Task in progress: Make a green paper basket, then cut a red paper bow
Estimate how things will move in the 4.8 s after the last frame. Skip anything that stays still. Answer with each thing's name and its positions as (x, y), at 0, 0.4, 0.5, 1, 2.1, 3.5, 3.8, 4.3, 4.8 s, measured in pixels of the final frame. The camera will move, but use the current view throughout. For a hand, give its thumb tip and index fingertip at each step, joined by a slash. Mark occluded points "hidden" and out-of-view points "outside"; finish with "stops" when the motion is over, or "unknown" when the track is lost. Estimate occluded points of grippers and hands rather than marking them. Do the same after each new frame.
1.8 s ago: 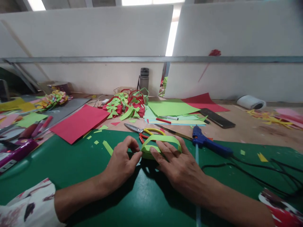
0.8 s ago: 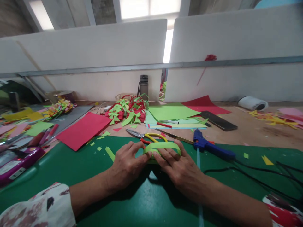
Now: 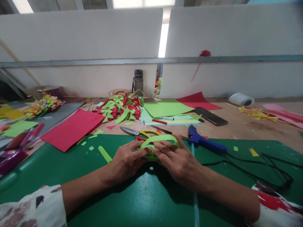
left hand: (147, 159)/(151, 150) (143, 154)/(148, 149) (143, 153)/(147, 148) (142, 154)/(148, 146) (150, 157)/(160, 147) (154, 148)/(158, 150) (154, 149)/(158, 149) (151, 149)/(155, 153) (151, 150)/(156, 149)
right hand: (161, 158)/(153, 152) (169, 164)/(163, 162) (179, 157)/(176, 159) (168, 149)/(165, 152) (167, 160)/(157, 149) (168, 158)/(163, 155) (167, 152)/(164, 154) (168, 150)/(170, 156) (172, 149)/(177, 155)

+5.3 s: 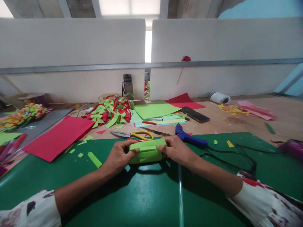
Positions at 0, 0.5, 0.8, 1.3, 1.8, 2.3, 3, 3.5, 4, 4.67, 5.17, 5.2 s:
green paper basket: (147, 152) (146, 147) (138, 144) (110, 121) (109, 124) (114, 125) stops
red paper sheet: (59, 137) (59, 137) (59, 137) (59, 137) (59, 137) (55, 139) (99, 121) (125, 163) (134, 169) (143, 163) stops
left hand: (138, 150)/(141, 145) (134, 150)/(131, 151) (127, 143)/(123, 145) (111, 131)/(105, 133) (112, 132)/(109, 133) (96, 129)/(94, 125) (104, 131)/(106, 135) (138, 186)/(142, 186) (148, 202)/(151, 199) (105, 172)/(118, 163) (103, 200)/(122, 156) (93, 211)/(122, 159)
right hand: (157, 147)/(160, 152) (155, 141)/(156, 143) (155, 140)/(154, 134) (158, 137)/(158, 134) (157, 141)/(154, 137) (156, 145)/(153, 142) (150, 166)/(144, 165) (155, 154)/(158, 157) (175, 155)/(166, 148) (172, 183)/(171, 191) (171, 170)/(173, 177) (172, 168)/(173, 175)

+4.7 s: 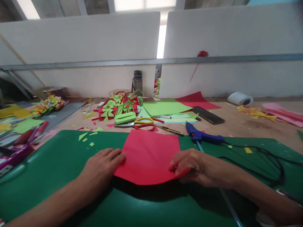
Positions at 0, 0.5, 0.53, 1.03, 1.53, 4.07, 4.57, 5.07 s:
red paper sheet: (151, 158) (153, 155) (153, 155) (147, 160) (143, 157) (142, 158) (142, 159) (141, 156)
left hand: (114, 162)/(126, 155) (115, 182)/(131, 147) (106, 190)/(132, 150) (132, 176)/(136, 182) (125, 167)/(120, 178) (120, 161)/(121, 143) (120, 162)/(124, 163) (116, 161)/(120, 164)
right hand: (179, 180)/(177, 188) (179, 167)/(180, 174) (180, 165)/(181, 172) (187, 189)/(175, 176) (175, 168)/(178, 168) (172, 159)/(165, 160) unknown

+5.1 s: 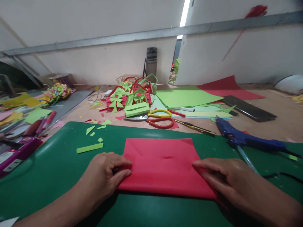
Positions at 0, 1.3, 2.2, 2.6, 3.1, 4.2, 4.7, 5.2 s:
red paper sheet: (162, 167) (166, 171) (170, 171) (170, 172) (170, 172) (171, 169) stops
left hand: (129, 168)/(133, 170) (172, 206)/(179, 181) outside/(178, 175) outside/(179, 179) outside/(180, 181) outside/(182, 180) outside/(181, 185) (156, 183)/(166, 171)
right hand: (201, 169)/(195, 176) (202, 166)/(192, 156) (195, 161)/(189, 162) (192, 161)/(196, 170) (193, 161)/(199, 171) (200, 162)/(206, 171) (202, 163)/(206, 172) (203, 163)/(210, 174)

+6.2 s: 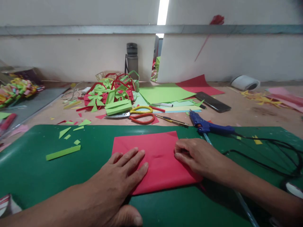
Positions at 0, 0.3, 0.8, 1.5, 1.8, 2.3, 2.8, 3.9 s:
left hand: (149, 222)/(151, 166) outside/(153, 172) outside/(158, 181) outside/(155, 175) outside/(161, 187) outside/(135, 188) (124, 189)/(112, 199) (121, 145)/(122, 123)
right hand: (178, 152)/(183, 160) (178, 153)/(182, 159) (173, 162)/(164, 154) (169, 222)/(150, 176) (173, 201)/(151, 178) outside/(178, 184) (182, 177)/(189, 186) (163, 157)/(168, 161)

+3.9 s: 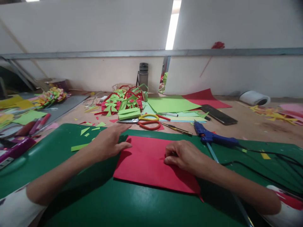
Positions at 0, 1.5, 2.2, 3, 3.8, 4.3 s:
red paper sheet: (152, 163) (153, 151) (155, 143) (156, 187) (159, 185) (152, 170)
left hand: (131, 144)/(132, 126) (131, 201)/(137, 171) (137, 125)/(131, 128) (132, 150)/(132, 148) (140, 168)/(146, 175) (123, 206)/(129, 180)
right hand: (166, 159)/(170, 163) (173, 169)/(169, 171) (185, 144)/(186, 128) (169, 164)/(161, 160) unknown

